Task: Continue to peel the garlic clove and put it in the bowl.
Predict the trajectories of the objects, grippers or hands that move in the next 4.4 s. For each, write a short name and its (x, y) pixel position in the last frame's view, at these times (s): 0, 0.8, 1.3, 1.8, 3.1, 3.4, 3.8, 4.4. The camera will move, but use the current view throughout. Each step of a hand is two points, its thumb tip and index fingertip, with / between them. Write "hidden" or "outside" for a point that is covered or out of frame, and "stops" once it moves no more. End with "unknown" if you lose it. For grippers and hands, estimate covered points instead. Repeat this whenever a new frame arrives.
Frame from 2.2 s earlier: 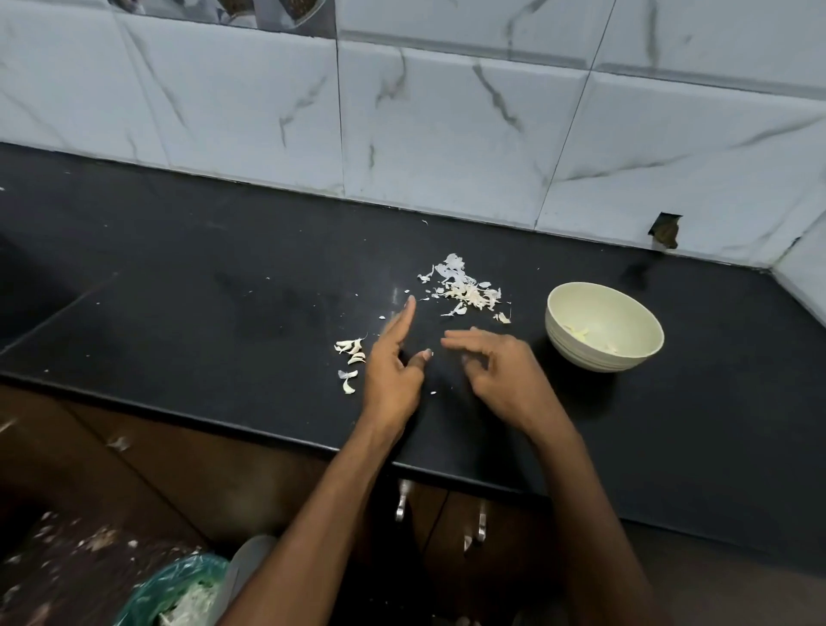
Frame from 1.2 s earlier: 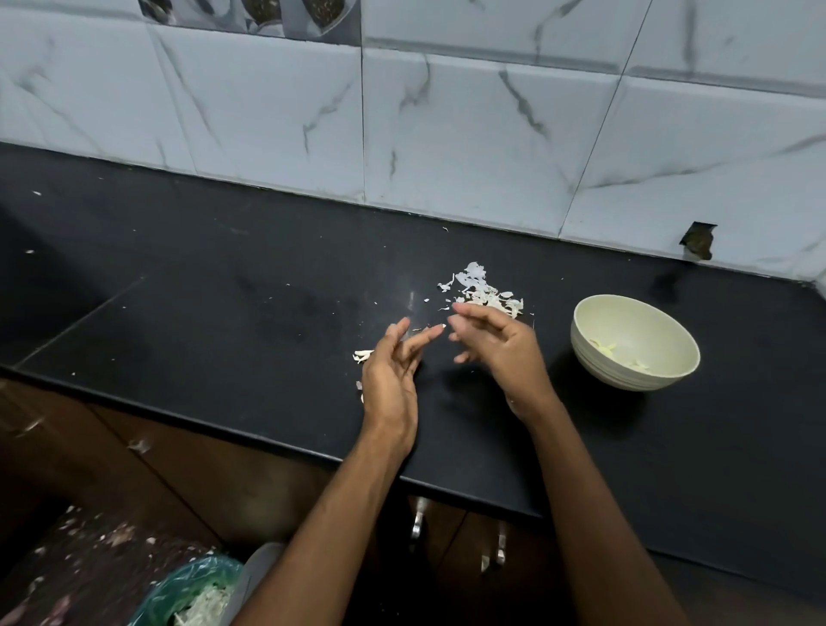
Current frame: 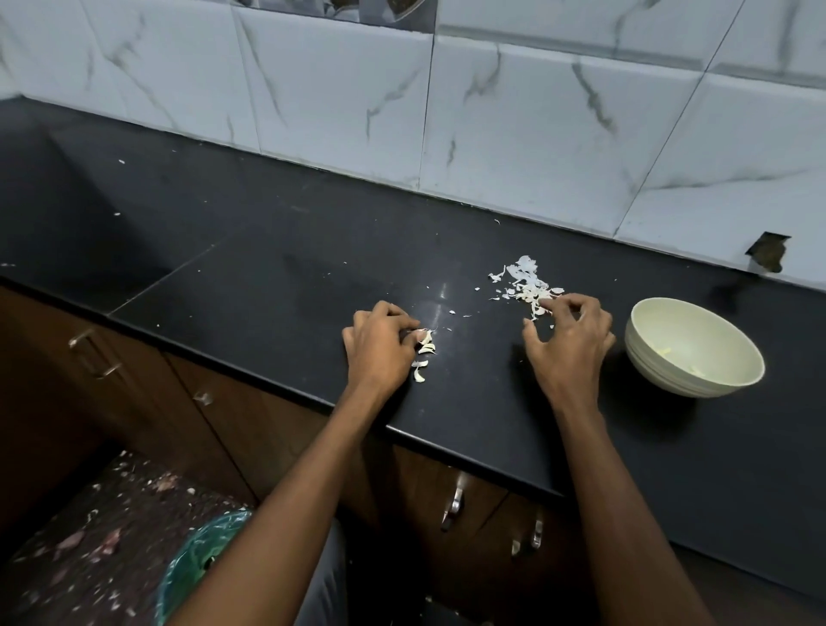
small garlic clove: (425, 336) (411, 328) (409, 322) (406, 324) (540, 347) (538, 351) (539, 352) (533, 356)
left hand: (421, 329)/(422, 325) (410, 329)/(415, 327) (408, 320)/(411, 324) (407, 314)/(405, 317) (525, 349)/(531, 341) (528, 356)/(535, 346) (533, 359)/(532, 360) (533, 357)/(516, 378)
right hand: (528, 323)/(542, 305) (432, 345)/(428, 341) (414, 377)/(421, 368) (435, 355)/(438, 351) (544, 353)/(539, 353) (544, 351)/(536, 356) (545, 354)/(537, 359) (539, 358)/(532, 361)

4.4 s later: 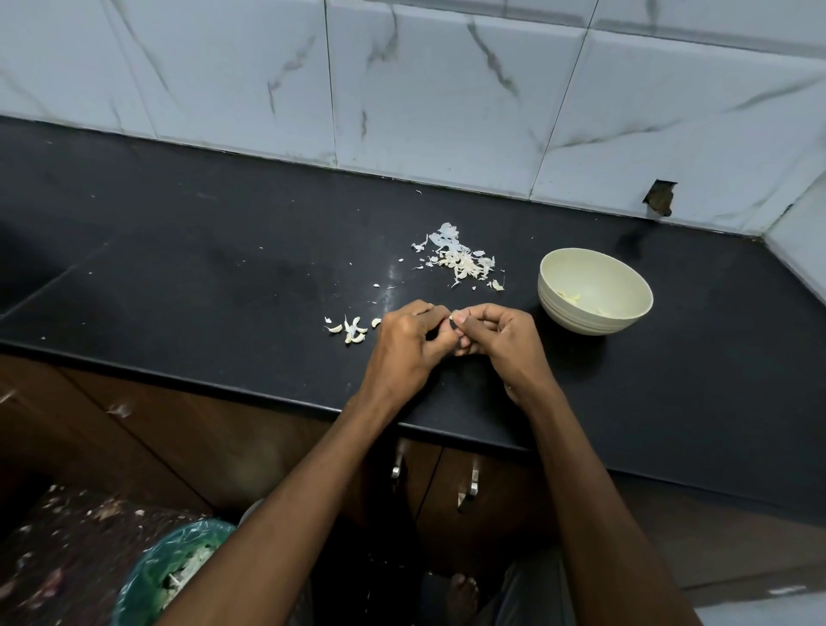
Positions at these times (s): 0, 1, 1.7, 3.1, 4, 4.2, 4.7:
left hand: (450, 317)/(437, 340) (442, 315)/(446, 310) (442, 317)/(448, 313) (437, 304)/(436, 309) (433, 311)/(440, 307) (434, 310)/(439, 305) (441, 316)/(440, 305)
right hand: (458, 318)/(452, 322) (452, 318)/(454, 297) (450, 320)/(449, 300) (456, 317)/(455, 305) (451, 319)/(450, 313) (451, 321)/(444, 314) (452, 319)/(449, 320)

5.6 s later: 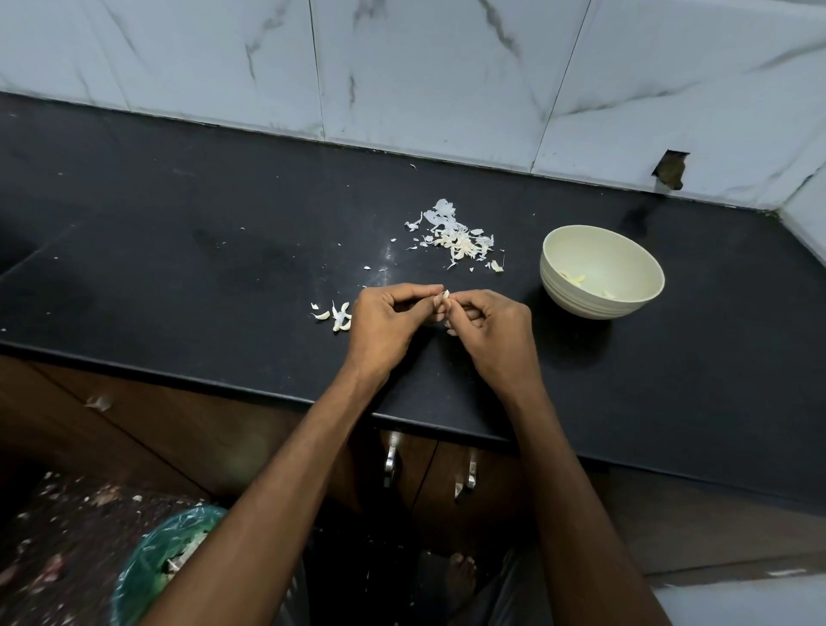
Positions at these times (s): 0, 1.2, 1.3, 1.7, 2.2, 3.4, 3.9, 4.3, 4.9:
right hand: (450, 302)/(445, 299) (455, 311)/(443, 318) (457, 312)/(441, 308) (457, 313)/(444, 311) (458, 309)/(447, 308) (454, 308)/(445, 306) (457, 308)/(445, 311) (457, 310)/(446, 314) (457, 309)/(447, 305)

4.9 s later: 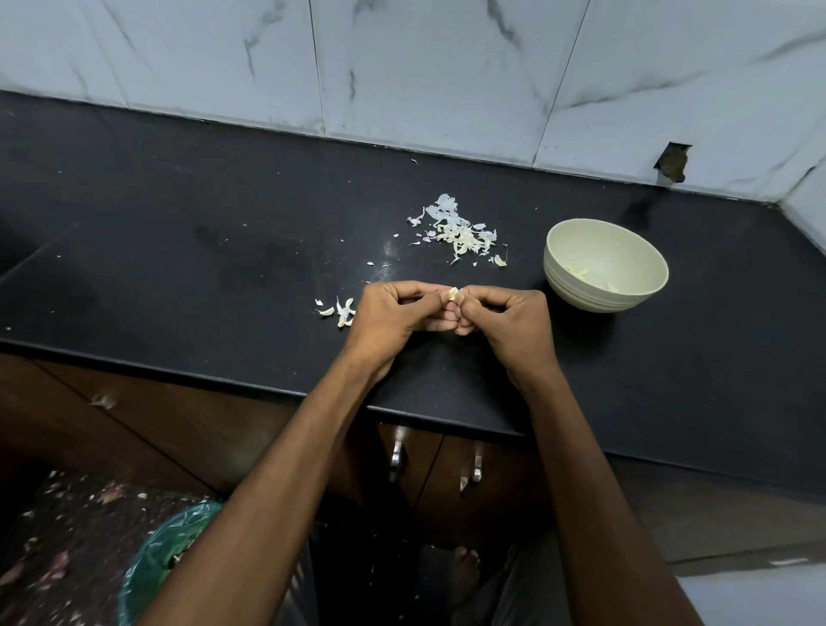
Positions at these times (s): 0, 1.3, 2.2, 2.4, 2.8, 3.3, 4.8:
left hand: (443, 298)/(449, 298) (440, 286)/(442, 284) (446, 298)/(451, 288) (445, 296)/(451, 288) (447, 298)/(450, 294) (440, 289)/(443, 295) (420, 288)/(421, 273)
right hand: (462, 303)/(452, 299) (452, 296)/(447, 297) (454, 296)/(453, 295) (453, 294)/(453, 296) (456, 297)/(457, 299) (482, 276)/(474, 283) (643, 272)/(615, 237)

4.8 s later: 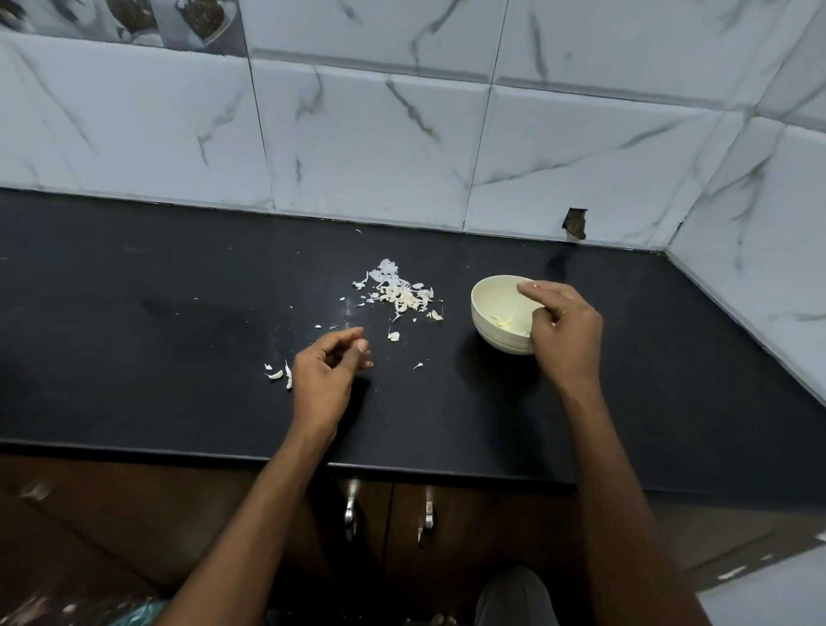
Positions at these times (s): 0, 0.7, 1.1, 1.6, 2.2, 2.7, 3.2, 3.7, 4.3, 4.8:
small curved garlic clove: (314, 362) (314, 362) (314, 362) (314, 363) (379, 342) (381, 348) (382, 350) (385, 353) (391, 357) (388, 347)
left hand: (361, 346)/(362, 332) (272, 326)/(304, 325) (245, 341)/(245, 326) (329, 362)/(318, 361) (377, 343)/(379, 344) (378, 351)/(381, 351) (380, 353)/(383, 343) (383, 359)/(385, 347) (388, 363)/(392, 351) (384, 352)/(384, 339)
right hand: (546, 318)/(520, 291) (413, 295)/(395, 289) (388, 316)/(380, 308) (368, 360)/(344, 344) (393, 346)/(390, 335) (390, 355)/(386, 349) (389, 354)/(385, 349) (392, 358)/(389, 359) (398, 359)/(393, 368) (400, 354)/(393, 346)

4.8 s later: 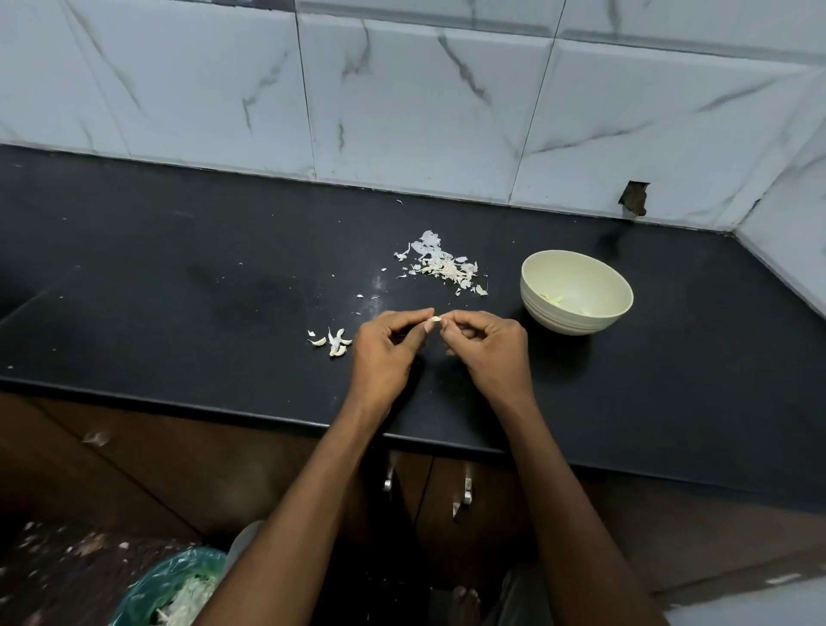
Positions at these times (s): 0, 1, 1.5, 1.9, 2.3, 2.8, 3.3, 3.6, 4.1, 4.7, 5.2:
left hand: (430, 324)/(430, 310) (432, 330)/(430, 324) (424, 329)/(424, 324) (437, 334)/(436, 320) (436, 337)/(434, 326) (438, 334)/(441, 329) (430, 326)/(431, 328) (425, 325)/(426, 325) (425, 326)/(433, 329) (425, 330)/(429, 321) (426, 338)/(436, 324)
right hand: (446, 327)/(440, 319) (449, 332)/(439, 327) (448, 331)/(441, 329) (456, 322)/(447, 321) (457, 322)/(447, 323) (457, 322)/(446, 323) (453, 318)/(457, 317) (464, 330)/(445, 321) (436, 328)/(435, 324) stops

